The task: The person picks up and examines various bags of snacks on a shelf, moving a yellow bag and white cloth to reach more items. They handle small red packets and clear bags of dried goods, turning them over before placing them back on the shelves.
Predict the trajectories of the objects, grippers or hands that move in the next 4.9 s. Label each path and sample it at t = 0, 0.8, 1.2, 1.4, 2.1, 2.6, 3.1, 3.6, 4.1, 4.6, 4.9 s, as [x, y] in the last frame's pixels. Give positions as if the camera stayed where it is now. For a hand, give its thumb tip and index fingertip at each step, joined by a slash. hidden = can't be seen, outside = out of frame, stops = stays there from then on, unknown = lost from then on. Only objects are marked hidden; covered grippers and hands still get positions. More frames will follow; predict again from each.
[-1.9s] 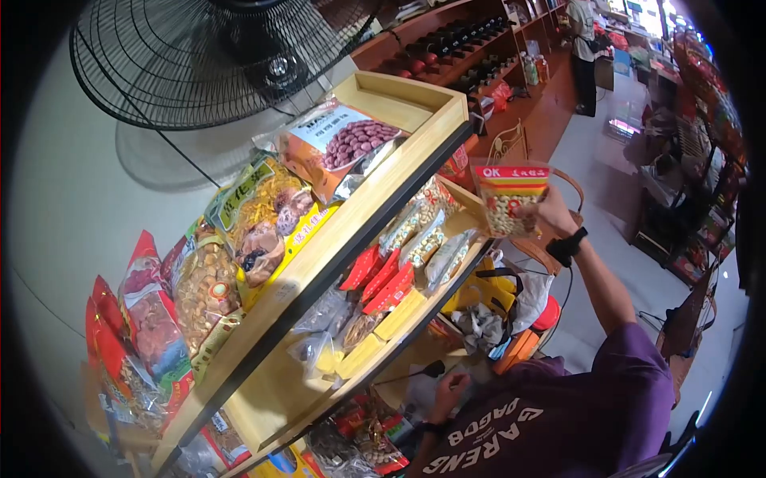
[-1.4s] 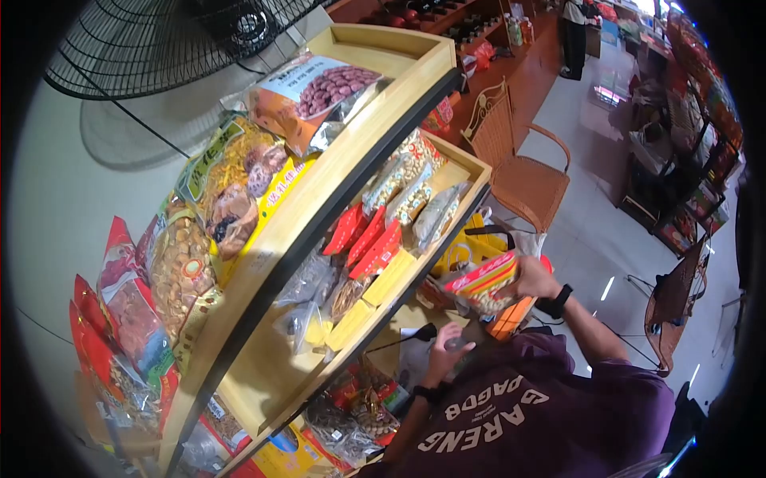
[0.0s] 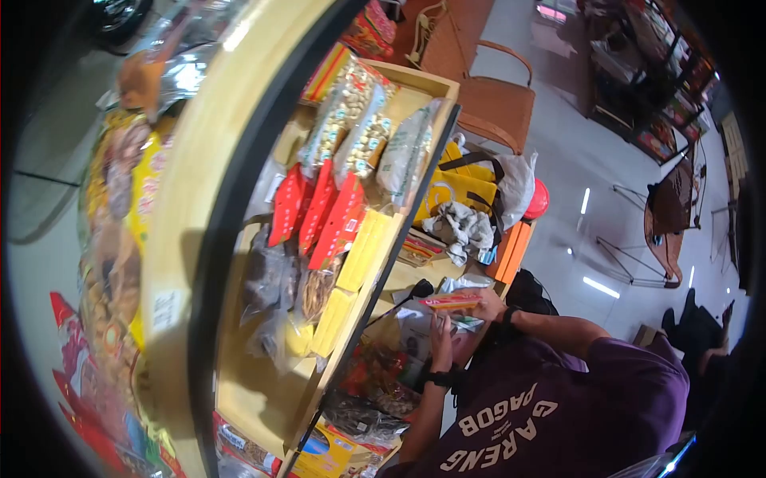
snack bag with red and yellow striped top: [456, 307] [454, 269] [462, 270] stops
snack bag with red and yellow striped top: [354, 86] [354, 86] [354, 86] [354, 86] [354, 86] [354, 86] [357, 78] [393, 79] [468, 54] [551, 160] [525, 240]
left hand: [446, 318]/[435, 312] [465, 264]/[442, 264] [461, 291]/[448, 280] [471, 335]/[472, 332] [472, 333]/[471, 330] [485, 336]/[484, 329] [488, 327]/[488, 322] [487, 324]/[487, 317] [497, 316]/[490, 307] [513, 293]/[503, 285] [504, 286]/[493, 274]
right hand: [460, 313]/[454, 294] [461, 283]/[468, 261] [481, 323]/[477, 314] [497, 317]/[493, 308] [490, 136]/[492, 139] [393, 92]/[389, 58] [364, 97]/[348, 69] [410, 106]/[384, 79] [472, 74]/[462, 48] [552, 179]/[545, 163] [538, 260]/[518, 228]

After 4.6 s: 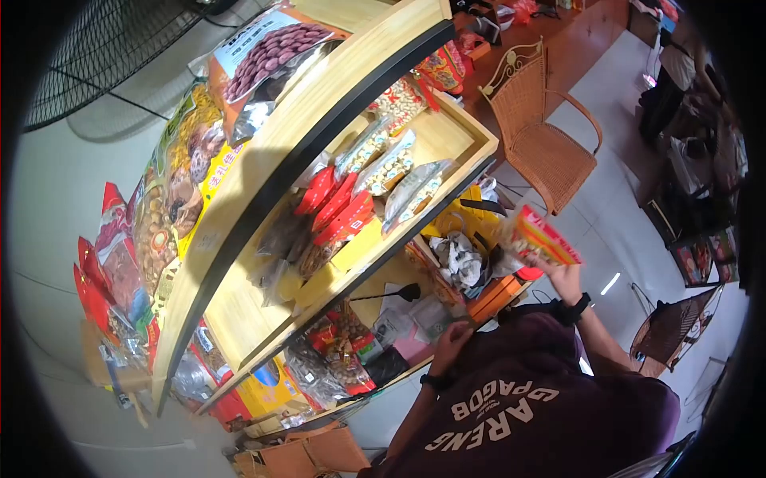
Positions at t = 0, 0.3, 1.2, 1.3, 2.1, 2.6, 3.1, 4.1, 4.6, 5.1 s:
snack bag with red and yellow striped top: [537, 244] [476, 296] [404, 327] [405, 317] [413, 276] [409, 271] stops
snack bag with red and yellow striped top: [399, 104] [399, 104] [399, 104] [399, 104] [399, 104] [399, 104] [399, 104] [399, 104] [398, 107] [399, 121]
left hand: [468, 332]/[466, 321] [458, 322]/[458, 308] [402, 349]/[395, 328] [390, 323]/[396, 316] [406, 280]/[398, 271] [411, 318]/[415, 317] [402, 338]/[406, 336] [419, 349]/[421, 345] [427, 357]/[427, 354] [429, 346]/[428, 343]
right hand: [532, 259]/[537, 242] [480, 317]/[481, 284] [410, 335]/[417, 336] [411, 322]/[417, 324] [417, 291]/[425, 276] [462, 342]/[461, 338] [464, 309]/[463, 315] [416, 118]/[416, 90] [400, 113]/[409, 74] [417, 142]/[410, 98]

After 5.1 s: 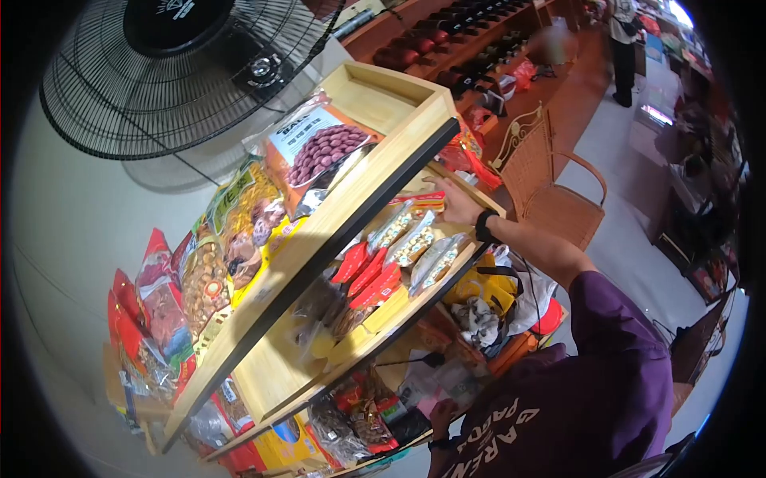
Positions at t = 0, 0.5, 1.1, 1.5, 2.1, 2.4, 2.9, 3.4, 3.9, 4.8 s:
snack bag with red and yellow striped top: [420, 202] [434, 198] [539, 274] [472, 366] [452, 367] [451, 361] stops
left hand: [451, 402]/[450, 400] [449, 389]/[451, 387] [441, 388]/[444, 386] [446, 391]/[454, 387] [438, 365]/[447, 366] [444, 357]/[446, 356] [447, 361]/[444, 359] [446, 420]/[449, 420] [446, 400]/[447, 395] [456, 412]/[457, 409]
right hand: [435, 219]/[428, 181] [444, 213]/[443, 183] [540, 295]/[548, 277] [473, 382]/[483, 361] [447, 373]/[457, 361] [449, 374]/[463, 357] [460, 378]/[466, 369] [508, 378]/[507, 377] [474, 325]/[479, 311] [444, 276]/[435, 247]

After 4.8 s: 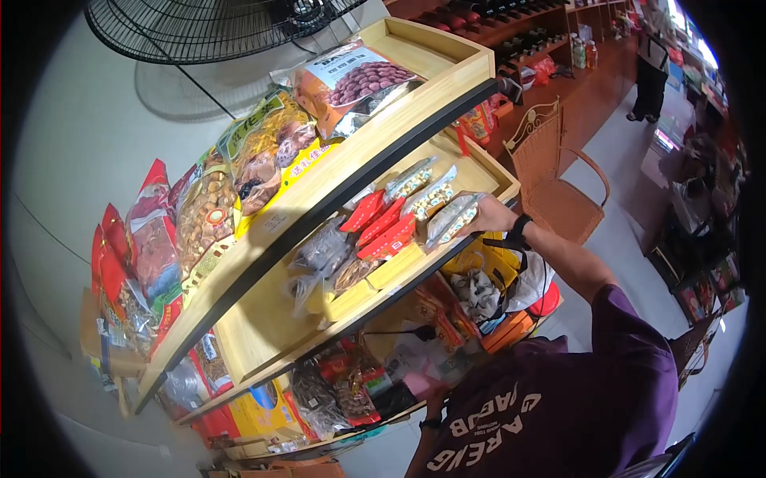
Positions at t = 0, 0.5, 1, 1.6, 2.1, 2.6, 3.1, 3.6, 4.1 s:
clear bag of lotus seeds: [454, 220] [466, 216] [491, 258] [479, 321] [437, 363] [428, 368] [431, 339] [412, 314] [415, 320]
left hand: [447, 388]/[447, 385] [449, 363]/[449, 362] [453, 349]/[454, 347] [459, 355]/[446, 333] [442, 379]/[438, 363] [426, 385]/[425, 366] [422, 340]/[428, 341] [407, 321]/[412, 325] [412, 334]/[413, 334]
right hand: [460, 235]/[454, 204] [478, 227]/[475, 196] [503, 263]/[501, 235] [490, 326]/[491, 299] [449, 376]/[443, 350] [435, 377]/[440, 361] [432, 352]/[443, 339] [416, 324]/[425, 314] [421, 372]/[426, 359]

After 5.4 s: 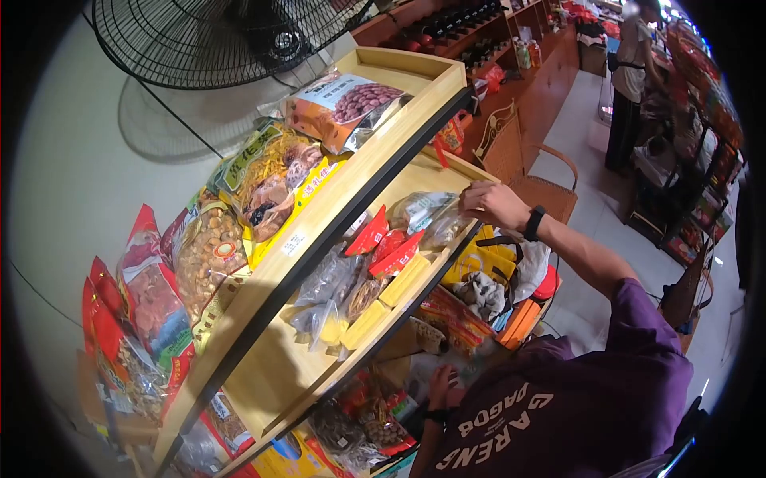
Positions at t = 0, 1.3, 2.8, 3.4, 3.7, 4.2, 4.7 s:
clear bag of lotus seeds: [446, 223] [441, 337] [459, 351] stops
clear bag of lotus seeds: [419, 210] [419, 210] [419, 210] [419, 210] [419, 210] [429, 228] [438, 220]
left hand: [448, 365]/[451, 364] [437, 350]/[441, 342] [456, 360]/[446, 355] [433, 403]/[437, 398] [418, 401]/[422, 400] [420, 390]/[423, 389] [436, 378]/[440, 375]
right hand: [467, 218]/[469, 212] [435, 337]/[436, 330] [474, 361]/[472, 352] [485, 278]/[484, 259] [470, 261]/[450, 242] [467, 236]/[464, 230] [445, 186]/[447, 180]

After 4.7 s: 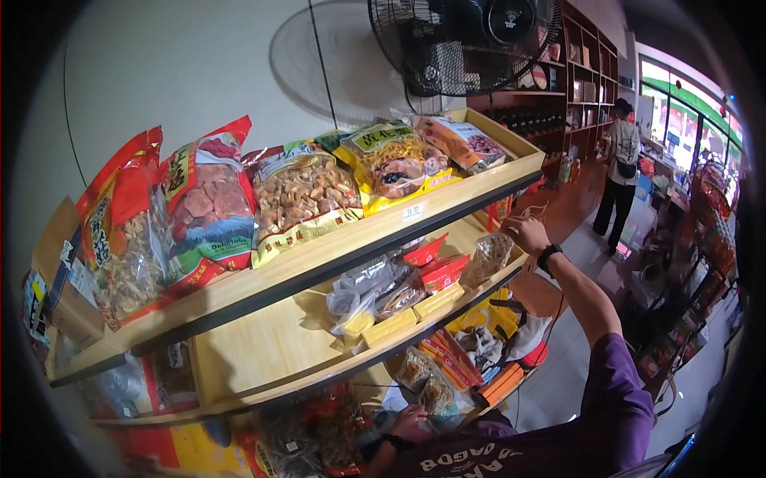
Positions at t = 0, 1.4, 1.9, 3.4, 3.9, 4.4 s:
clear bag of lotus seeds: [490, 257] [412, 424] [409, 395] [409, 377] [407, 386] [406, 386]
left hand: [421, 407]/[423, 407] [392, 425]/[415, 424] [408, 412]/[399, 406] [404, 381]/[400, 384] [403, 396]/[403, 397] [397, 429]/[400, 430]
right hand: [506, 231]/[508, 228] [425, 418]/[424, 417] [410, 396]/[411, 394] [418, 380]/[419, 376] [471, 364]/[469, 361] [463, 281]/[460, 264]

